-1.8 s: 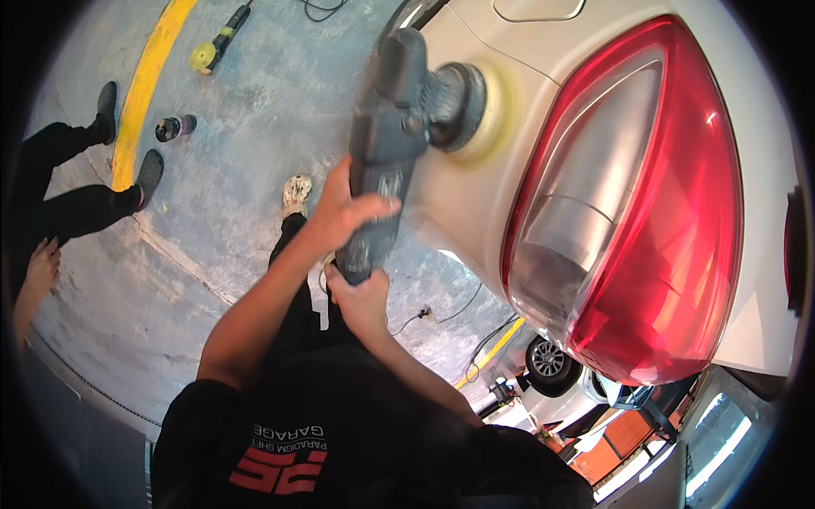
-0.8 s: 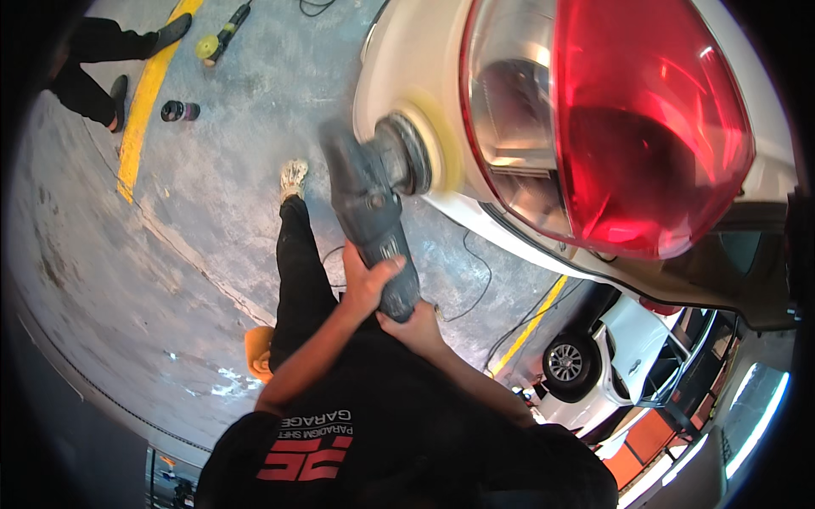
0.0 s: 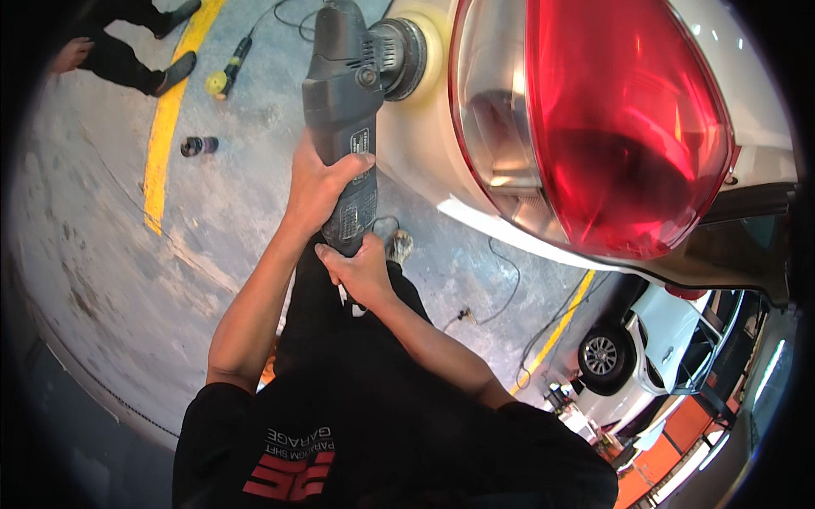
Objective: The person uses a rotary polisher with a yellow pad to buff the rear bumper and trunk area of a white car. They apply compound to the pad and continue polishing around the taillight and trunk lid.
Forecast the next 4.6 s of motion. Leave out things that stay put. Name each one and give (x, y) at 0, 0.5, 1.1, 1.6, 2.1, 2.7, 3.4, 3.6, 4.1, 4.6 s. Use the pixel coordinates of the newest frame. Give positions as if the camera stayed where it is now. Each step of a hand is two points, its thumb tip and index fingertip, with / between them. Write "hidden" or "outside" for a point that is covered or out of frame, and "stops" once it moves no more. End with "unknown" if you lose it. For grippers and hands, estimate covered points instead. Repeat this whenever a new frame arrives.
dark grey rotary polisher with yellow pad: (353, 102) (400, 221) (394, 212) (340, 168) (383, 217) (356, 186) (412, 230) (376, 204) (389, 213) (430, 228)
left hand: (369, 159)/(351, 130) (440, 271)/(412, 244) (422, 248)/(403, 234) (350, 176)/(359, 179) (391, 223)/(406, 228) (367, 203)/(373, 199) (439, 257)/(431, 246) (404, 229)/(397, 220) (404, 217)/(411, 215) (441, 233)/(445, 233)
right hand: (318, 250)/(331, 251) (429, 331)/(434, 318) (422, 298)/(427, 291) (351, 240)/(365, 239) (396, 276)/(408, 277) (376, 256)/(386, 250) (450, 293)/(456, 282) (414, 270)/(421, 258) (429, 262)/(438, 255) (467, 273)/(473, 264)

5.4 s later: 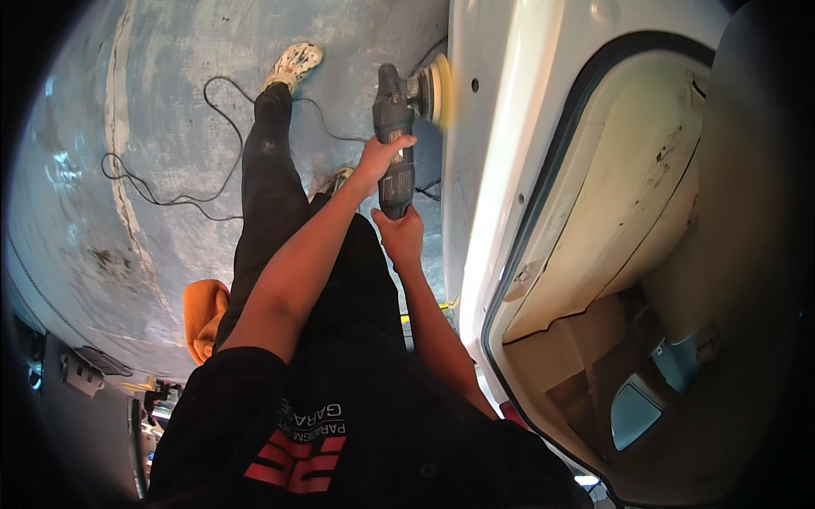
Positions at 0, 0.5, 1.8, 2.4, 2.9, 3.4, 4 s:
dark grey rotary polisher with yellow pad: (397, 122) (404, 205) (419, 293) (420, 257) (417, 125) (483, 17) outside
left hand: (414, 140)/(407, 141) (417, 219)/(410, 214) (429, 302)/(426, 300) (434, 275)/(419, 263) (436, 156)/(413, 138) (507, 101)/(472, 30) unknown
right hand: (375, 213)/(393, 213) (386, 278)/(401, 279) (415, 339)/(424, 335) (414, 314)/(422, 311) (401, 224)/(412, 220) (401, 156)/(409, 146) (392, 12)/outside

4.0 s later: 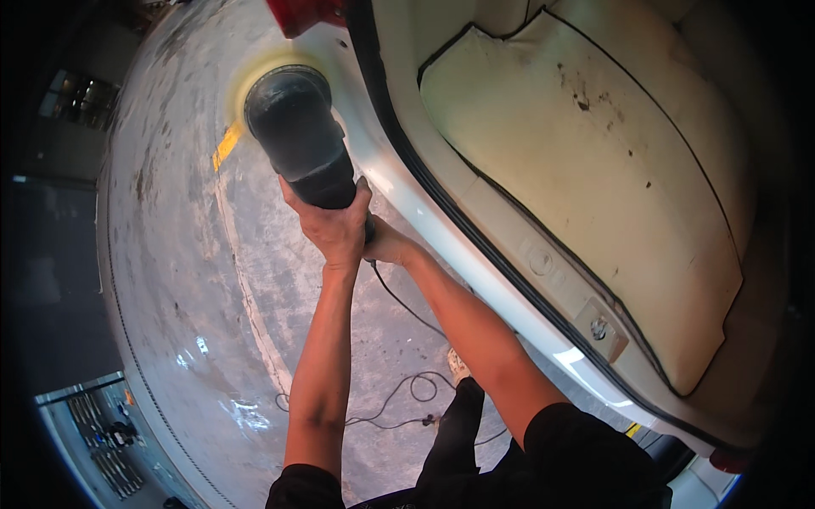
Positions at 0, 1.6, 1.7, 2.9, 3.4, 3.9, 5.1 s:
dark grey rotary polisher with yellow pad: (306, 143) (386, 243) (390, 248) (526, 386) (457, 331) (425, 291) (504, 391)
left hand: (362, 183)/(279, 170) (420, 271)/(388, 251) (424, 276)/(390, 256) (550, 410)/(526, 392) (493, 360)/(466, 338) (457, 320)/(425, 295) (537, 419)/(515, 404)
right hand: (344, 255)/(341, 231) (405, 353)/(410, 349) (408, 357)/(412, 353) (513, 458)/(514, 451) (463, 423)/(462, 413) (435, 399)/(435, 391) (508, 462)/(511, 450)

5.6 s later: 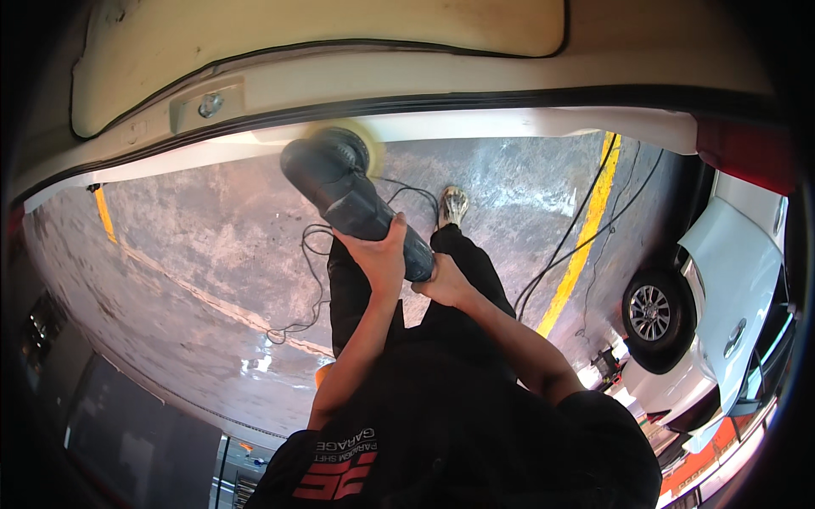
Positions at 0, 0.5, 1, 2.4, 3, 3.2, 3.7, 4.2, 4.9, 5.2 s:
dark grey rotary polisher with yellow pad: (352, 197) (477, 185) (517, 191) (569, 197) (534, 186) (495, 178) (510, 176) (433, 193) (525, 171) (429, 172)
left hand: (396, 215)/(345, 206) (522, 214)/(465, 195) (553, 226)/(517, 198) (608, 251)/(592, 223) (582, 223)/(561, 207) (543, 202)/(509, 193) (564, 199)/(525, 188) (486, 197)/(468, 195) (560, 159)/(559, 164) (461, 160)/(464, 165)
right hand: (415, 286)/(419, 273) (500, 286)/(500, 281) (526, 288)/(530, 277) (574, 280)/(581, 270) (561, 269)/(563, 257) (536, 265)/(535, 254) (550, 264)/(547, 255) (523, 228)/(525, 218) (604, 197)/(610, 186) (515, 216)/(524, 188)

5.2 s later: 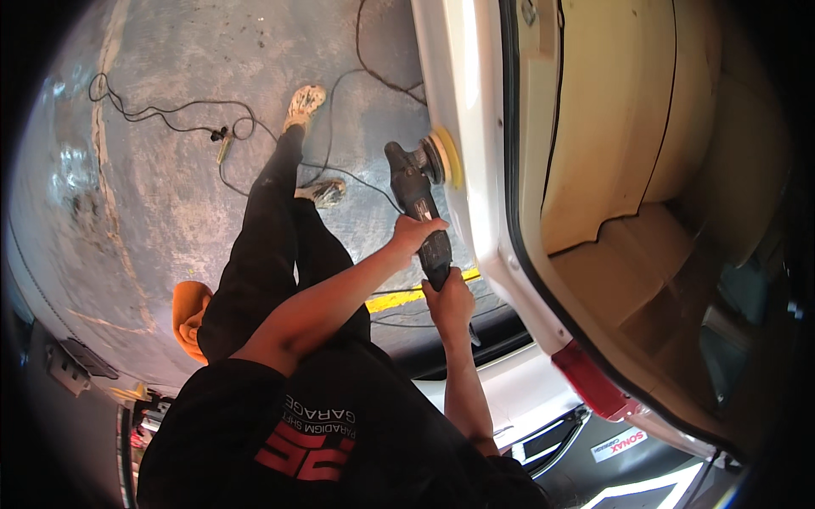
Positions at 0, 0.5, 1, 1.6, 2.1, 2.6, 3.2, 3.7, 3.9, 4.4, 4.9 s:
dark grey rotary polisher with yellow pad: (418, 197) (390, 49) (408, 154) (405, 67) outside outside outside hidden outside (398, 117) outside
left hand: (446, 225)/(436, 224) (421, 75)/(407, 80) (439, 176)/(428, 178) (448, 124)/(388, 75) (451, 62)/(395, 6) (444, 2)/outside outside unknown
right hand: (424, 283)/(448, 279) (394, 154)/(428, 154) (412, 251)/(445, 251) (399, 193)/(410, 198) (388, 134)/(390, 138) (380, 74)/(383, 82) outside outside outside (402, 218)/(415, 221) (358, 12)/(373, 23)

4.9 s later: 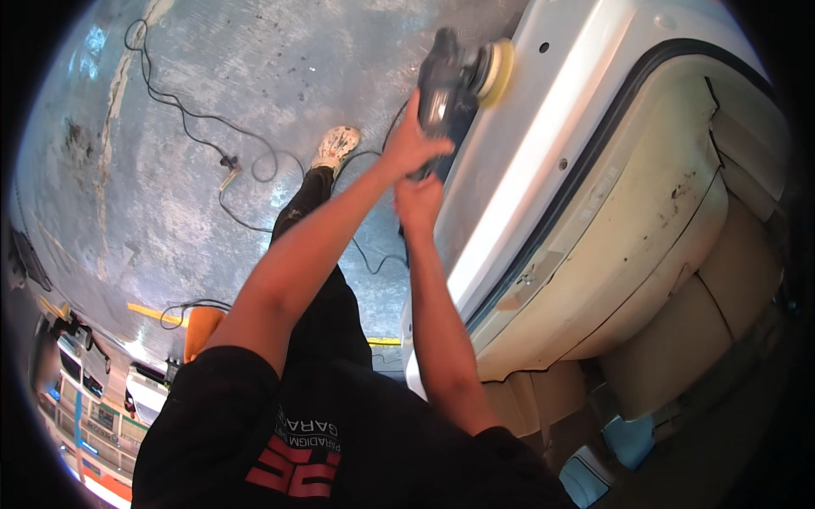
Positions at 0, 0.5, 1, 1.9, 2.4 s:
dark grey rotary polisher with yellow pad: (443, 97) (417, 147) (374, 299) (451, 136) (487, 63)
left hand: (449, 148)/(414, 89) (421, 185)/(411, 142) (383, 333)/(363, 296) (466, 208)/(410, 136) (512, 112)/(485, 77)
right hand: (398, 171)/(406, 184) (370, 201)/(373, 216) (351, 351)/(358, 356) (408, 246)/(417, 254) (435, 158)/(440, 174)

